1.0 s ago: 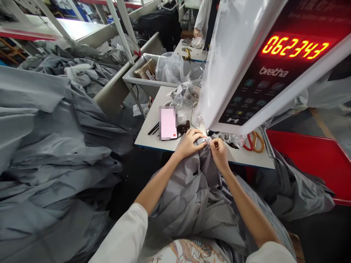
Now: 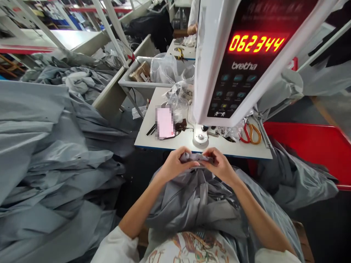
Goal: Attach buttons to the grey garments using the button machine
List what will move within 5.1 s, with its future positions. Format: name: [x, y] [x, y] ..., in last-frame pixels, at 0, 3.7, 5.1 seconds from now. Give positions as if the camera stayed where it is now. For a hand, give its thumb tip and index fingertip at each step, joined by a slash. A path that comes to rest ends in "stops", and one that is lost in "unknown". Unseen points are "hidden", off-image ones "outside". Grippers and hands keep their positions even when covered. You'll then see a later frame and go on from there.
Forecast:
right hand: [202, 162]/[203, 157] [246, 129]/[241, 127] [203, 136]/[201, 134]

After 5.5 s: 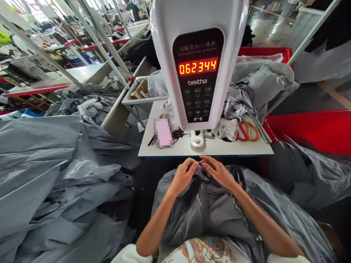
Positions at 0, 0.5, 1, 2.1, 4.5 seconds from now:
grey garment: [204, 206] [204, 201] [203, 196] [204, 173] [208, 178]
left hand: [197, 165]/[197, 168] [195, 146]/[192, 150] [192, 142]/[195, 139] [193, 143]/[199, 139] [197, 143]/[197, 139]
right hand: [203, 166]/[199, 158] [198, 145]/[199, 149] [198, 137]/[199, 140] [202, 137]/[202, 137] unknown

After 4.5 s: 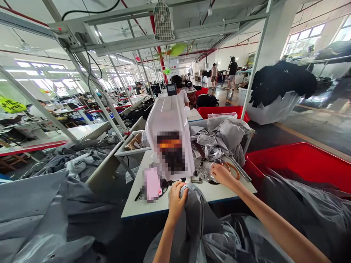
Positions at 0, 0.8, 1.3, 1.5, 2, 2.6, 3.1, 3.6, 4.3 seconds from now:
grey garment: [202, 234] [206, 222] [205, 226] [204, 224] [208, 247] [197, 262] stops

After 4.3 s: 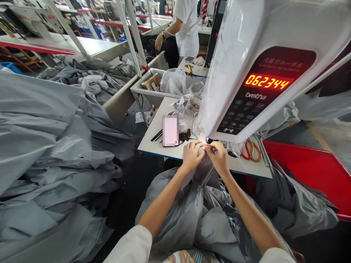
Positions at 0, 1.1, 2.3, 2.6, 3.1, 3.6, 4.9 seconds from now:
right hand: [207, 146]/[207, 147] [227, 144]/[224, 145] [226, 143]/[223, 143] [226, 146]/[224, 146] [226, 143]/[225, 144] [227, 144]/[227, 144] [206, 146]/[208, 149]

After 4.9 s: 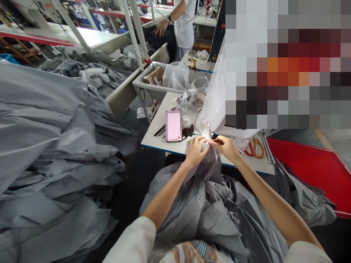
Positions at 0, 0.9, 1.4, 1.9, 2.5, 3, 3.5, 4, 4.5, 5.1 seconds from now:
grey garment: [207, 197] [207, 196] [206, 197] [197, 199] [195, 199] [196, 202] [201, 198] [204, 197] stops
right hand: [210, 142]/[211, 144] [210, 143]/[210, 144] [214, 145]/[214, 144] [178, 141]/[169, 135] [181, 141]/[177, 134] [201, 148]/[194, 144] [211, 143]/[210, 142] [214, 144]/[214, 140] [216, 142]/[214, 147] [217, 143]/[214, 148]

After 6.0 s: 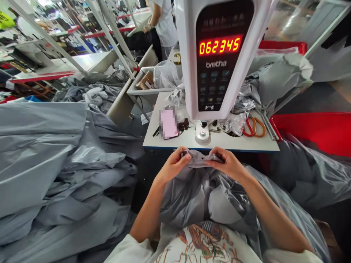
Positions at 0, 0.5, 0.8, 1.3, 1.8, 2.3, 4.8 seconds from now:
left hand: [191, 156]/[188, 159] [185, 180]/[184, 182] [163, 168]/[164, 167] [155, 164]/[147, 150] [188, 168]/[191, 166] [182, 174]/[175, 151] unknown
right hand: [207, 163]/[210, 160] [221, 179]/[217, 179] [221, 168]/[214, 164] [218, 162]/[213, 161] [213, 175]/[209, 172] [223, 184]/[230, 191] [201, 131]/[203, 133]

